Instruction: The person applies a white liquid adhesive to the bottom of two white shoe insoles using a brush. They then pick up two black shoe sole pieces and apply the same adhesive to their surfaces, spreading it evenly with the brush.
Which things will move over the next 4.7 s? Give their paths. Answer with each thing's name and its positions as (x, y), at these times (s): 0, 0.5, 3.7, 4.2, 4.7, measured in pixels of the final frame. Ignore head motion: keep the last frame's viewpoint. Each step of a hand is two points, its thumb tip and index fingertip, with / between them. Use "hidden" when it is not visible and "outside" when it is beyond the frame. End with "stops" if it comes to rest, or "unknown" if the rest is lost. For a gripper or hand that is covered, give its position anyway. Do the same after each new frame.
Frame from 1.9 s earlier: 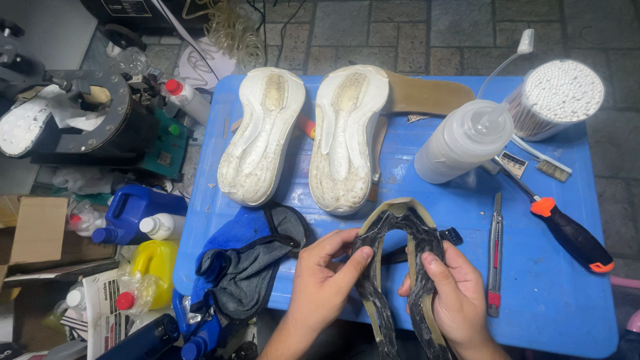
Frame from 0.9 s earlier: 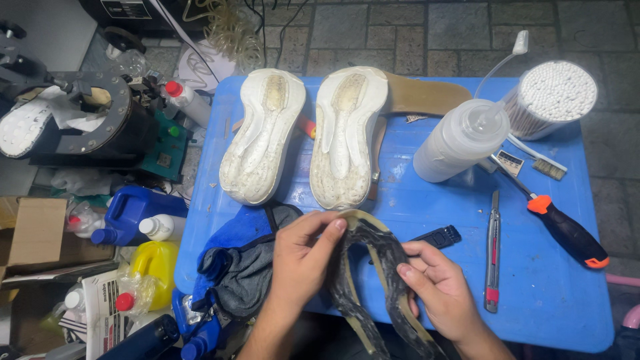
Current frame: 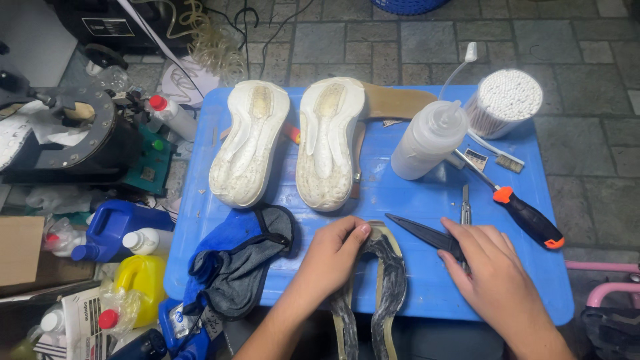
black rubber outsole with tan edging: (368, 298) (395, 279) (439, 245) stops
white foam shoe sole: (328, 143) (328, 143) (328, 143) outside outside
white foam shoe sole: (249, 143) (249, 143) hidden hidden (417, 169)
black glue brush: (428, 235) (465, 232) (485, 225) stops
left hand: (366, 226)/(366, 234) (391, 211)/(386, 205) unknown
right hand: (439, 257)/(444, 221) (473, 259)/(479, 225) outside (629, 313)/outside outside

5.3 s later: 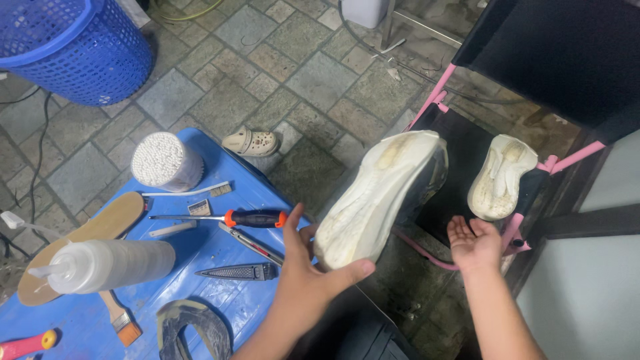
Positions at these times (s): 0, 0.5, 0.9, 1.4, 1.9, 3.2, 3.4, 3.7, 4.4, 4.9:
black rubber outsole with tan edging: (195, 335) (195, 335) (195, 335) (195, 335) (195, 335) outside outside outside outside outside
black rubber outsole with tan edging: (430, 182) (430, 188) (548, 262) (540, 264) (514, 276) outside outside outside outside outside
white foam shoe sole: (375, 200) (400, 145) (429, 146) (461, 150) (459, 150) hidden hidden hidden hidden hidden
left hand: (366, 266)/(298, 208) (411, 182)/(342, 152) (442, 177)/(389, 137) (459, 198)/(418, 150) (472, 219)/(425, 197) outside outside outside (122, 333)/(146, 323) (105, 356)/(107, 338)
right hand: (481, 216)/(470, 213) (425, 217)/(426, 203) (617, 252)/(609, 244) (591, 257)/(588, 258) (561, 265)/(577, 262) (226, 307)/(219, 282) (214, 295)/(209, 286) (187, 290)/(183, 281) (188, 251)/(153, 286) (200, 277)/(203, 266)

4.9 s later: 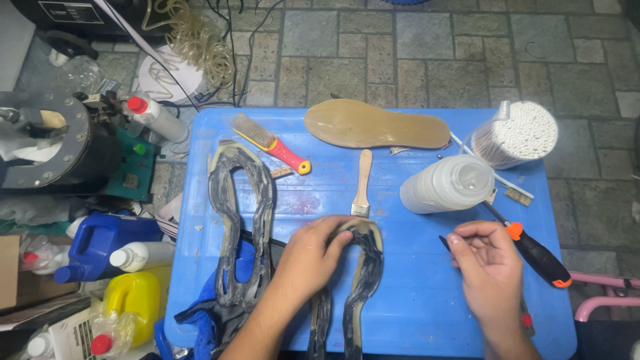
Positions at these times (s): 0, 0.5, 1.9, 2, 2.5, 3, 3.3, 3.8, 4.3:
translucent glue squeeze bottle: (447, 185) (447, 185) (449, 241) (450, 242) (429, 235) (449, 235) (438, 236) (444, 209) (441, 197)
blue and grey cloth: (220, 305) (241, 313) (442, 197) (440, 197) (423, 193) (445, 197) (443, 192) (374, 197) (167, 289)
left hand: (350, 233)/(351, 218) (236, 337)/(192, 295) (433, 244)/(415, 190) (437, 243)/(428, 176) (396, 188)/(414, 164) (423, 213)/(428, 164) (428, 212)/(437, 176) (339, 213)/(341, 180) (156, 287)/(128, 267)
right hand: (453, 240)/(456, 231) (421, 228)/(471, 193) (407, 239)/(462, 197) (407, 240)/(461, 198) (406, 251)/(439, 201) (413, 247)/(454, 198) (409, 238)/(452, 203) (414, 231)/(473, 195) (413, 223)/(458, 183)

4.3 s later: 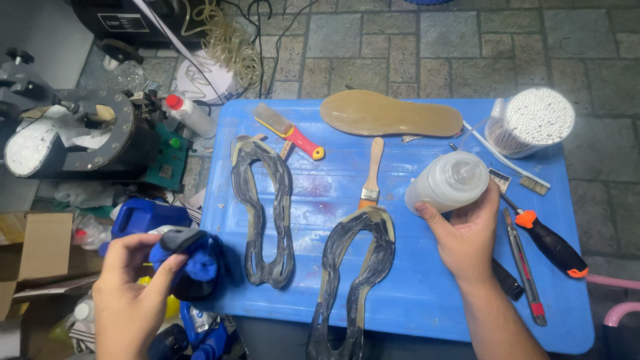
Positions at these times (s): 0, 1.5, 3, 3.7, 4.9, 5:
black rubber outsole with tan edging: (352, 282) (346, 283) (366, 256) (364, 253) (357, 238) (357, 236)
translucent glue squeeze bottle: (448, 184) (452, 181) (455, 178) (459, 178) (467, 186) (467, 185)
blue and grey cloth: (188, 260) (203, 261) stops
left hand: (179, 256)/(156, 237) (357, 241)/(346, 219) (352, 205)/(360, 201) (349, 204)/(357, 200) (340, 195)/(348, 190) (341, 196)/(349, 190)
right hand: (418, 207)/(464, 169) (471, 190)/(415, 179) (442, 190)/(477, 159) (447, 189)/(480, 161) (459, 195)/(491, 166) (458, 197)/(490, 167)

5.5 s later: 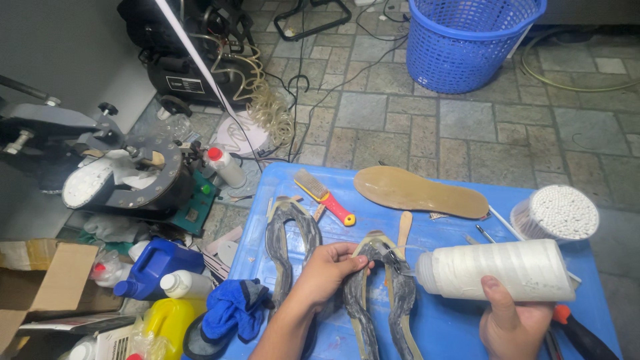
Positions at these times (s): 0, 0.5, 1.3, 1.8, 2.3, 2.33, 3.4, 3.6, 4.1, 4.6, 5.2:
black rubber outsole with tan edging: (381, 305) (380, 304) (380, 299) (378, 299) (380, 303) (380, 303) (380, 312) (378, 313) (378, 310) (380, 325) (383, 340)
black glue brush: (523, 359) (523, 359) (523, 359) (523, 359) (523, 359) (523, 359) (523, 359) (523, 359) (493, 320) (498, 347) (450, 288)
translucent glue squeeze bottle: (495, 271) (497, 273) (497, 280) (494, 278) (470, 263) (468, 261) (462, 244) stops
left hand: (364, 260)/(370, 254) (361, 257)/(367, 252) (357, 250)/(362, 244) (356, 251)/(362, 244) (359, 252)/(364, 245) (359, 252)/(364, 245) (361, 253)/(365, 242) (361, 254)/(366, 244) (357, 251)/(361, 239) (369, 268)/(376, 259) (377, 287)/(384, 278)
right hand: (489, 284)/(520, 257) (491, 286)/(523, 260) (493, 294)/(517, 259) (493, 292)/(513, 256) (508, 259)/(474, 244) (508, 258)/(472, 244) (439, 333)/(427, 322) (410, 318)/(401, 318) (482, 351)/(490, 350) outside/(502, 340) (445, 291)/(449, 282)

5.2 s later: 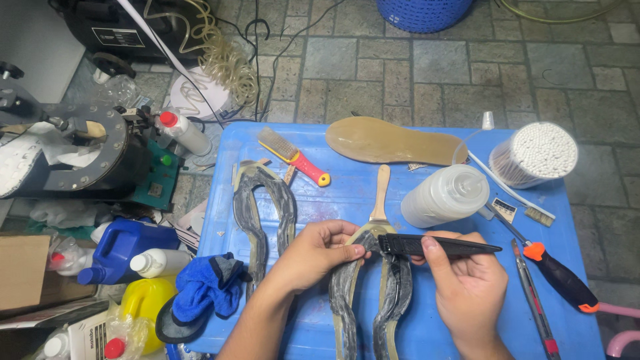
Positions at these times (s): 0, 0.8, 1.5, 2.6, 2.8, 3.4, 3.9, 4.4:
black glue brush: (437, 246) (447, 239) (457, 252) (453, 271) (452, 269) (450, 261) (451, 255) (447, 277)
right hand: (429, 246)/(433, 237) (437, 241)/(443, 233) (447, 255)/(452, 248) (440, 270)/(450, 267) (441, 268)/(450, 266) (439, 262)/(446, 256) (439, 252)/(447, 251) (433, 271)/(443, 268)

